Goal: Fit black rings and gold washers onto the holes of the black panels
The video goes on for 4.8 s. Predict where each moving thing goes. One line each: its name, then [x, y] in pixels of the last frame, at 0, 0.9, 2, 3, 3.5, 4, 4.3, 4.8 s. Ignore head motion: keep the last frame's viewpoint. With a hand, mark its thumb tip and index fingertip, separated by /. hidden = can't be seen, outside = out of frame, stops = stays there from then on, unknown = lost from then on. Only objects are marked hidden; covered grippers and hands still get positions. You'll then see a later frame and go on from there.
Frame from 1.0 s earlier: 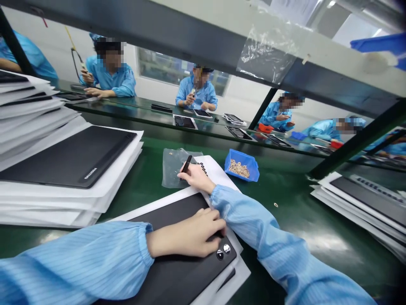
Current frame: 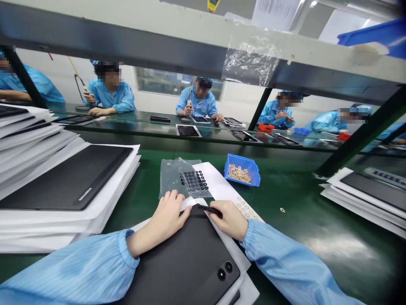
black tweezers: [211, 211] [214, 206] [260, 196] [245, 222] [246, 243] [245, 243] [245, 244] [260, 258]
black tablet back panel: [174, 263] [165, 274] hidden [159, 161] stops
white foam sheet: [174, 257] [163, 269] hidden [161, 165] stops
gold washer: hidden hidden hidden [231, 246] [233, 277] stops
left hand: [188, 204]/[184, 205] [195, 192]/[190, 197] unknown
right hand: [211, 213]/[217, 218] [203, 216]/[199, 207] [255, 175]/[248, 197] [239, 217]/[240, 226] [235, 242]/[238, 253] [233, 243]/[238, 255] [231, 244]/[238, 254] [238, 260]/[243, 265]

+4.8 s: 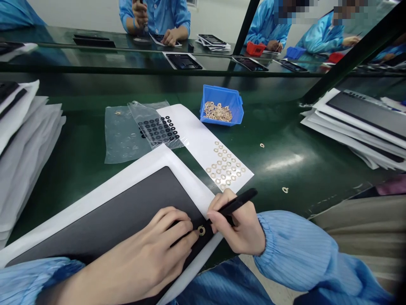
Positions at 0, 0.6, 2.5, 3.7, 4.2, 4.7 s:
black tweezers: [233, 205] [235, 206] [147, 119] [155, 115] [207, 203] [208, 209]
clear plastic sheet of black rings: [158, 130] [158, 130] [139, 126] [150, 129] [155, 130] [155, 130]
left hand: [187, 246]/[202, 237] [190, 245]/[208, 231] [137, 125]/[142, 128] [118, 122]/[117, 122] [181, 202]/[169, 206] [182, 196]/[176, 203]
right hand: [209, 212]/[213, 216] [213, 215]/[217, 215] [143, 130]/[146, 134] [144, 122]/[151, 129] [198, 227]/[205, 227] [202, 228]/[207, 230]

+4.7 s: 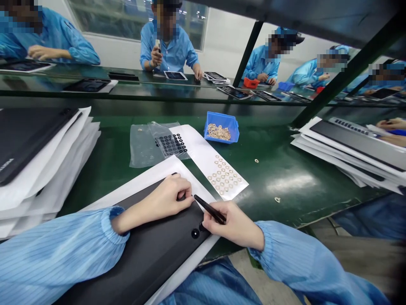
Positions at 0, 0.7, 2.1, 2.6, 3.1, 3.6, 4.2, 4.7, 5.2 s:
black tweezers: [210, 209] [210, 210] [236, 223] [237, 226] [234, 223] [235, 225] stops
left hand: [189, 197]/[184, 202] [191, 198]/[184, 204] [188, 220]/[203, 223] stops
right hand: [204, 225]/[209, 227] [204, 225]/[210, 227] [214, 231]/[219, 227] [214, 234]/[218, 229] [213, 229]/[217, 225] [213, 231]/[218, 226] [213, 232]/[216, 227] [212, 230]/[216, 229] [213, 230]/[219, 226]

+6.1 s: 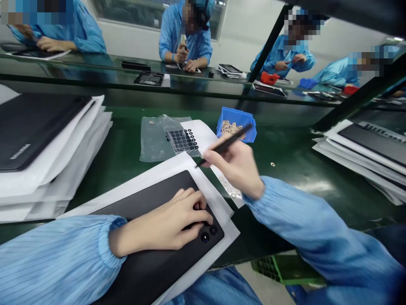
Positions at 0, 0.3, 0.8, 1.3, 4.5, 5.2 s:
black tweezers: [225, 145] [163, 128] [200, 152] [208, 163] [251, 149] [247, 167]
black tablet back panel: [145, 237] [145, 237] [145, 237] [156, 217] [59, 106] [59, 106]
white foam sheet: [148, 231] [148, 231] [148, 231] [159, 209] [65, 119] [65, 119]
left hand: [201, 223]/[212, 227] [199, 226]/[211, 227] [180, 184]/[186, 182] [167, 168]/[161, 168] [140, 132]/[142, 122] [215, 184]/[223, 181]
right hand: [200, 153]/[207, 156] [155, 138]/[159, 137] [192, 152]/[195, 159] [200, 167]/[212, 174] [232, 146]/[234, 158] [232, 162]/[239, 169]

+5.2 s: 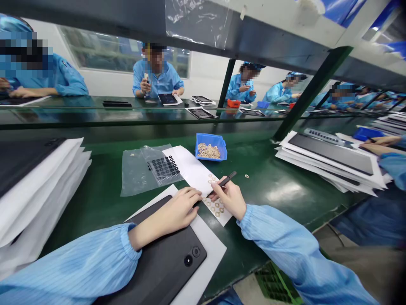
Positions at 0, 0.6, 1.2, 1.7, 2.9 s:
black tweezers: [221, 185] [216, 220] [215, 219] [215, 220] [221, 229]
left hand: [197, 207]/[205, 202] [184, 229]/[194, 227] [179, 266]/[194, 263] [179, 264]/[196, 261] [181, 262]/[199, 255]
right hand: [208, 183]/[217, 188] [207, 218]/[210, 228] [203, 220]/[207, 228] [202, 221]/[207, 229] [207, 235]/[207, 239]

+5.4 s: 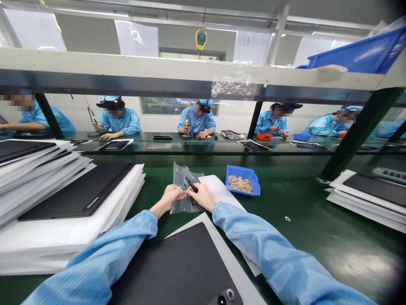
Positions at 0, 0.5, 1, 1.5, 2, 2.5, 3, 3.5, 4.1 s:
black tweezers: [192, 186] [190, 184] [201, 181] [237, 268] [237, 270] [261, 260] [258, 282] [260, 293] [261, 292]
clear plastic sheet of black rings: [187, 186] [188, 187] [193, 193] [198, 195] stops
left hand: [186, 185]/[185, 186] [186, 186]/[185, 187] [174, 184]/[171, 187] [212, 266]/[208, 274] [212, 265]/[207, 273] [217, 284]/[232, 287] [215, 284]/[230, 296] stops
right hand: [185, 189]/[187, 190] [186, 190]/[187, 188] [194, 190]/[199, 194] [233, 292]/[238, 299] [234, 294]/[238, 296] [243, 253]/[245, 284] [238, 288]/[243, 287] [239, 295]/[245, 292] [239, 296]/[246, 291]

